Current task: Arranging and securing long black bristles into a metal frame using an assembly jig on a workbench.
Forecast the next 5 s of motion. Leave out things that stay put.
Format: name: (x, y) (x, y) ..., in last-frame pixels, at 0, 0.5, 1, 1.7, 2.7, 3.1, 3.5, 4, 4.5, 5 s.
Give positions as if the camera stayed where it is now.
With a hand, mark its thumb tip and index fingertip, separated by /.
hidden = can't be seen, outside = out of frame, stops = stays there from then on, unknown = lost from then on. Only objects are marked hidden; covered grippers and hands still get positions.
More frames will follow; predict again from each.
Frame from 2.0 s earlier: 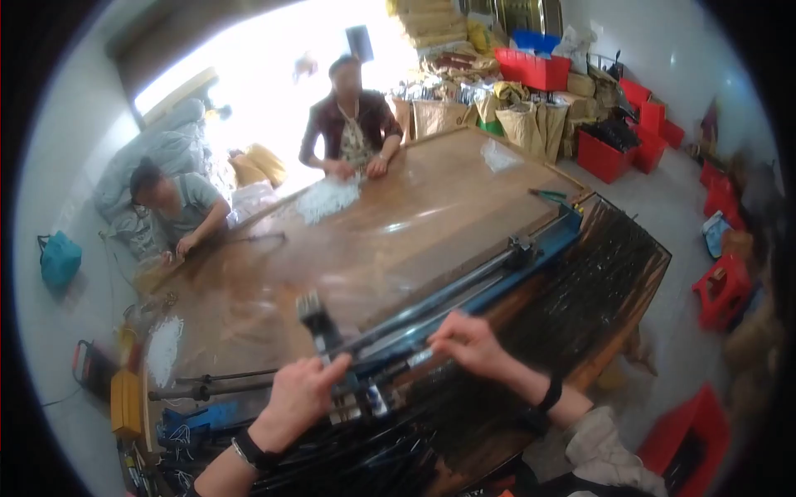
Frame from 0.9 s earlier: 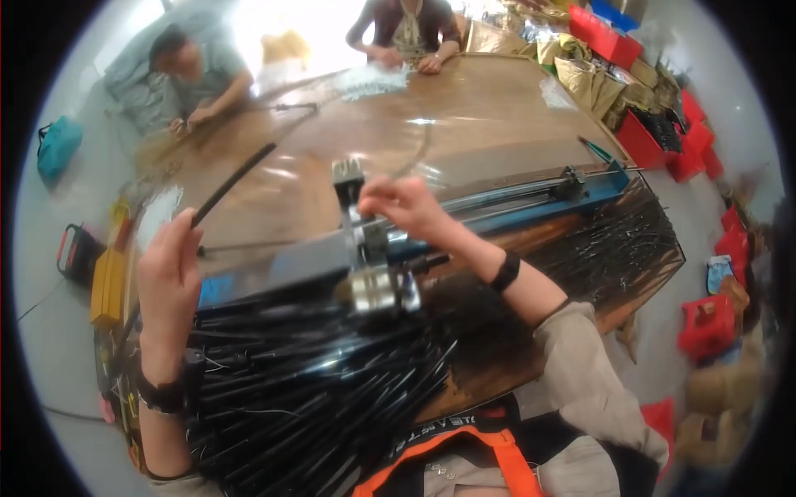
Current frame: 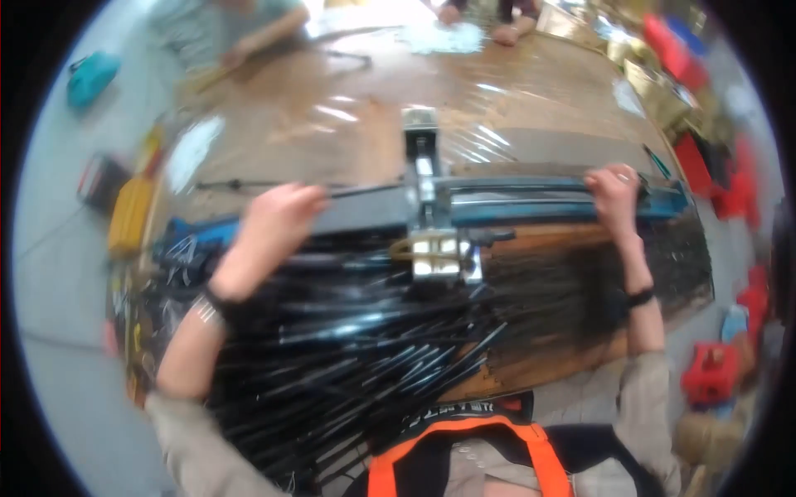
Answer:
black umbrella shaft: (292, 199) (308, 196) (330, 195) (340, 196) (306, 182) (306, 182) (306, 182) hidden hidden hidden
black umbrella shaft: hidden hidden hidden hidden (385, 303) (365, 297) (350, 295) (368, 299) (460, 199) (452, 178)
long coil spring: hidden hidden hidden hidden hidden hidden hidden hidden (582, 250) (557, 231)
left hand: (317, 205)/(317, 195) (404, 184)/(389, 188) (393, 184)/(382, 188) (385, 176)/(384, 180) (442, 378)/(440, 366) (442, 329)/(440, 317) (442, 301)/(443, 300) (447, 313)/(462, 303) (504, 218)/(534, 208) (515, 203)/(541, 198)
right hand: (591, 181)/(588, 179) (603, 183)/(605, 186) (560, 222)/(559, 200) (512, 238)/(506, 229) (490, 371)/(472, 364) (510, 292)/(502, 280) (519, 273)/(512, 266) (531, 300)/(520, 283) (589, 260)/(602, 231) (588, 227)/(597, 211)

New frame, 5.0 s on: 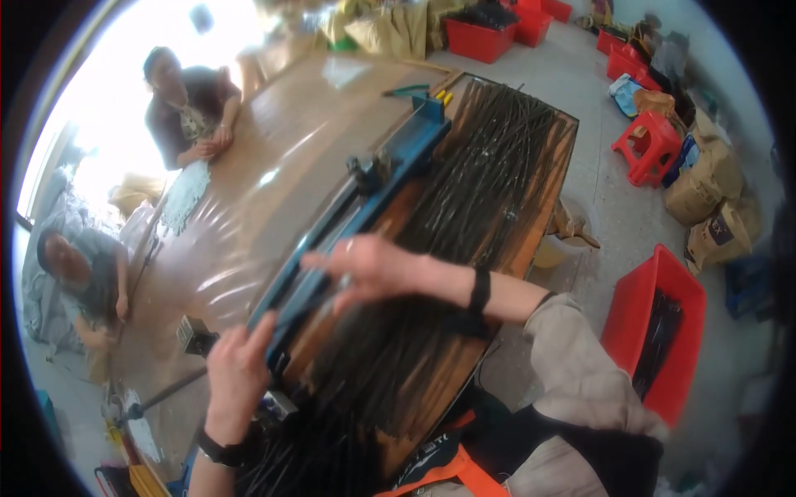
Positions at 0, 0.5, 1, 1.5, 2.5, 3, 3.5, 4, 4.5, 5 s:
black umbrella shaft: (224, 364) (193, 412) (127, 418) (161, 471) (202, 420) (202, 420) (208, 411) (209, 414) (179, 410) (173, 382)
long coil spring: (338, 288) (288, 338) (222, 286) (156, 280) (298, 266) (296, 264) (264, 309) hidden hidden hidden
left hand: (259, 344)/(268, 320) (217, 390)/(222, 369) (137, 434)/(130, 425) (161, 474)/(152, 467) (221, 382)/(218, 385) (223, 379)/(218, 382) (221, 381)/(220, 386) (219, 387)/(218, 391) (192, 400)/(190, 397) (314, 445)/(309, 422)
right hand: (355, 257)/(350, 234) (291, 340)/(274, 323) (307, 292)/(299, 284) (208, 374)/(203, 369) (340, 205)/(343, 203) (337, 204)/(341, 201) (332, 321)/(315, 311) (305, 360)/(296, 350) (345, 358)/(340, 349) (327, 366)/(326, 361)

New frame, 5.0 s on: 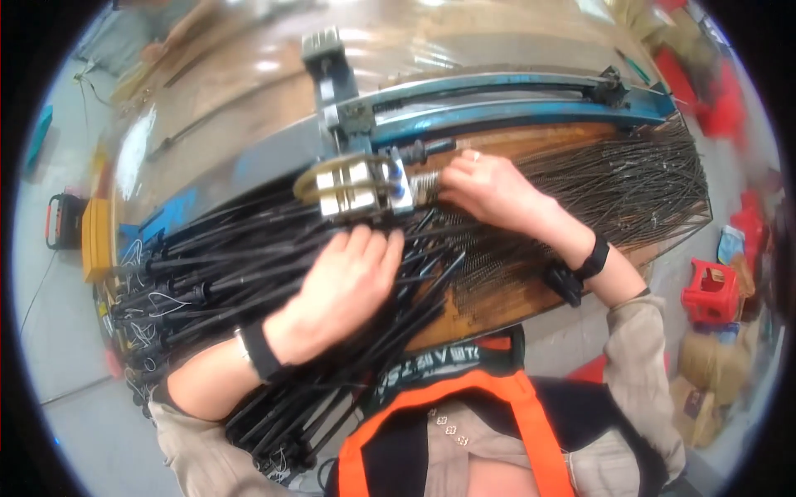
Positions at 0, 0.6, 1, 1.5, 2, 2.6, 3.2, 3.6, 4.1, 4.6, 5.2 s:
black umbrella shaft: (292, 255) (286, 217) (305, 172) (367, 106) (290, 106) (238, 151) (136, 113) (135, 193) (180, 196) (233, 162) (245, 162)
long coil spring: (498, 186) (571, 180) (538, 152) (599, 133) (575, 135) (525, 124) outside outside (401, 66) (469, 81) (422, 78)
left hand: (373, 266)/(393, 235) (347, 220)/(380, 179) (379, 177)/(412, 149) (464, 109)/(487, 95) (381, 101)/(417, 84) (319, 136)/(353, 112) (129, 115)/(134, 79) (125, 200)/(123, 175) (186, 188)/(189, 170) (306, 127)/(292, 132) (310, 131)/(297, 134)
right hand: (452, 193)/(460, 187) (490, 182)/(487, 173) (494, 170)/(507, 136) (576, 124)/(590, 99) (551, 146)/(556, 122) (478, 132)/(491, 100) (399, 80)/(400, 76) (302, 106)/(304, 102) (518, 76)/(511, 76) (559, 84)/(563, 84) (512, 119)/(504, 96)

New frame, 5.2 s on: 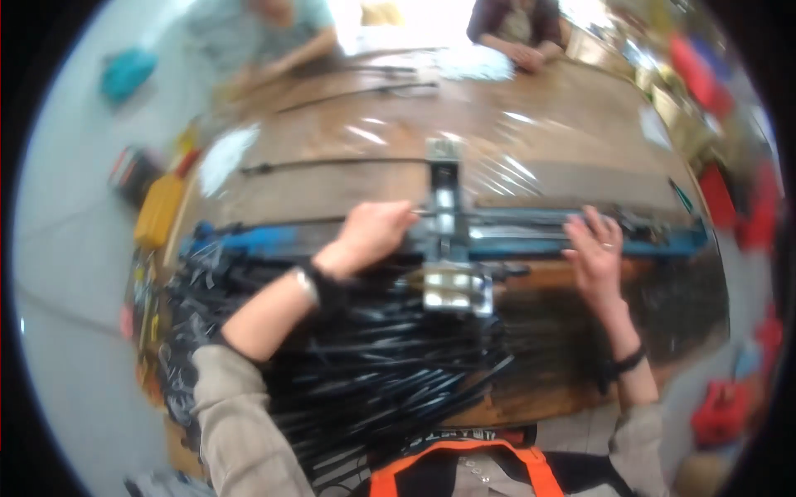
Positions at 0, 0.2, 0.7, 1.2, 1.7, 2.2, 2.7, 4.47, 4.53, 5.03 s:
black umbrella shaft: (342, 220) (346, 213) (328, 230) (328, 162) (341, 155) (341, 155) (341, 155) hidden hidden hidden
black umbrella shaft: hidden hidden hidden hidden (344, 302) (359, 307) (340, 309) (315, 312) (312, 313) (285, 290)
left hand: (413, 218)/(400, 216) (408, 211)/(398, 212) (405, 224)/(398, 223) (341, 188)/(347, 183) (379, 327)/(377, 323) (406, 336)/(413, 323) (444, 328)/(458, 306) (442, 325)/(438, 317) (429, 319)/(423, 310) (166, 294)/(168, 299)
right hand: (574, 248)/(572, 228) (552, 282)/(554, 260) (507, 289)/(511, 273) (529, 299)/(529, 286) (507, 310)/(503, 300) (503, 328)/(497, 314) (529, 317)/(525, 304) (480, 319)/(482, 311) (474, 317)/(477, 310) (439, 303)/(441, 299)

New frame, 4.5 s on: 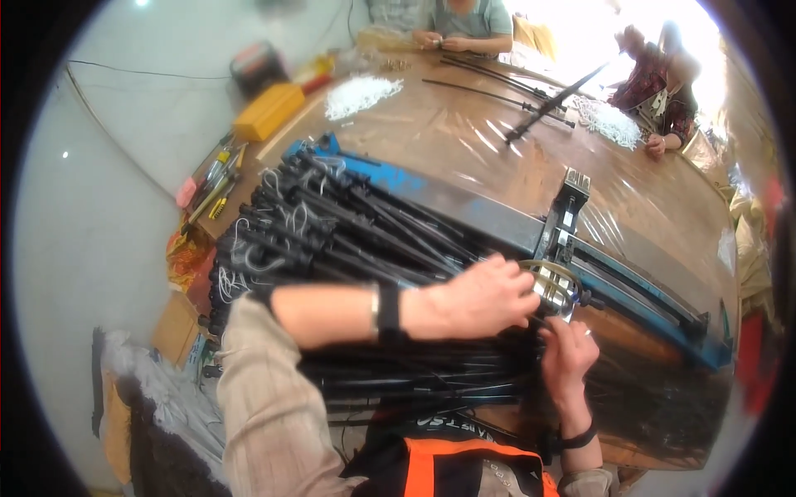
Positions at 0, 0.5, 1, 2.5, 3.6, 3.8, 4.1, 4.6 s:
black umbrella shaft: (417, 258) (398, 228) (402, 228) (422, 196) (589, 231) (579, 215) (549, 201) (500, 112)
long coil spring: hidden hidden hidden hidden (628, 315) (622, 313) (614, 309) (658, 214)
left hand: (518, 308)/(519, 297) (259, 180)/(257, 186) (252, 199)/(250, 198) (262, 113)/(259, 111) (590, 249)/(609, 251) (584, 242)/(604, 244) (563, 231)/(586, 232) (496, 118)/(515, 105)
right hand: (545, 326)/(553, 320) (530, 299)/(535, 295) (509, 291)/(517, 291) (539, 294)/(544, 286) (637, 319)/(650, 307) (629, 323)/(640, 309) (621, 317)/(636, 301) (614, 272)/(612, 268)

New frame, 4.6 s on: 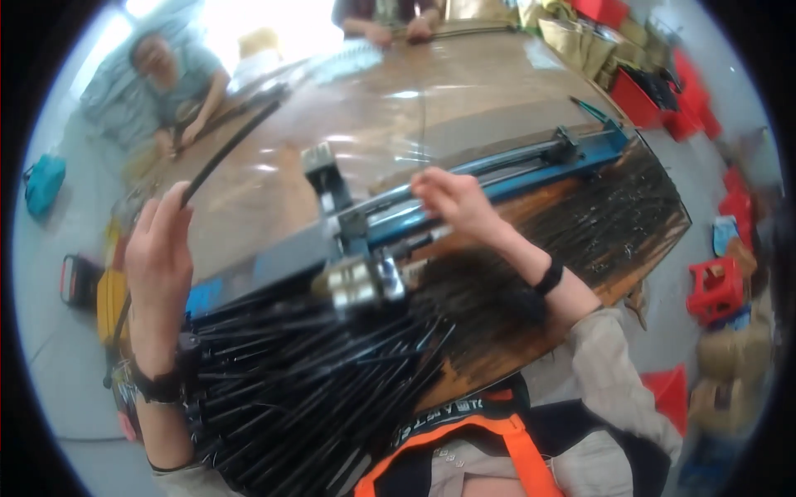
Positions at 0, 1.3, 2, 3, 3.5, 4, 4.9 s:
black umbrella shaft: (172, 211) (227, 256) (233, 269) (239, 259) (219, 236) (239, 229) (239, 229)
long coil spring: (417, 99) (452, 167) (433, 179) hidden hidden hidden hidden
black umbrella shaft: hidden hidden hidden hidden hidden (303, 345) (314, 323)
long coil spring: hidden hidden hidden hidden hidden (474, 252) (490, 266)
left hand: (174, 218)/(175, 192) (304, 227)/(297, 224) (310, 233)/(303, 237) (302, 233)/(297, 239) (257, 223)/(256, 220) (375, 341)/(386, 322) (366, 320)/(379, 290)
right hand: (415, 193)/(410, 191) (519, 149)/(521, 149) (492, 171)/(487, 163) (437, 251)/(423, 241) (451, 268)/(448, 255) (447, 263)/(441, 257) (449, 276)/(452, 269)

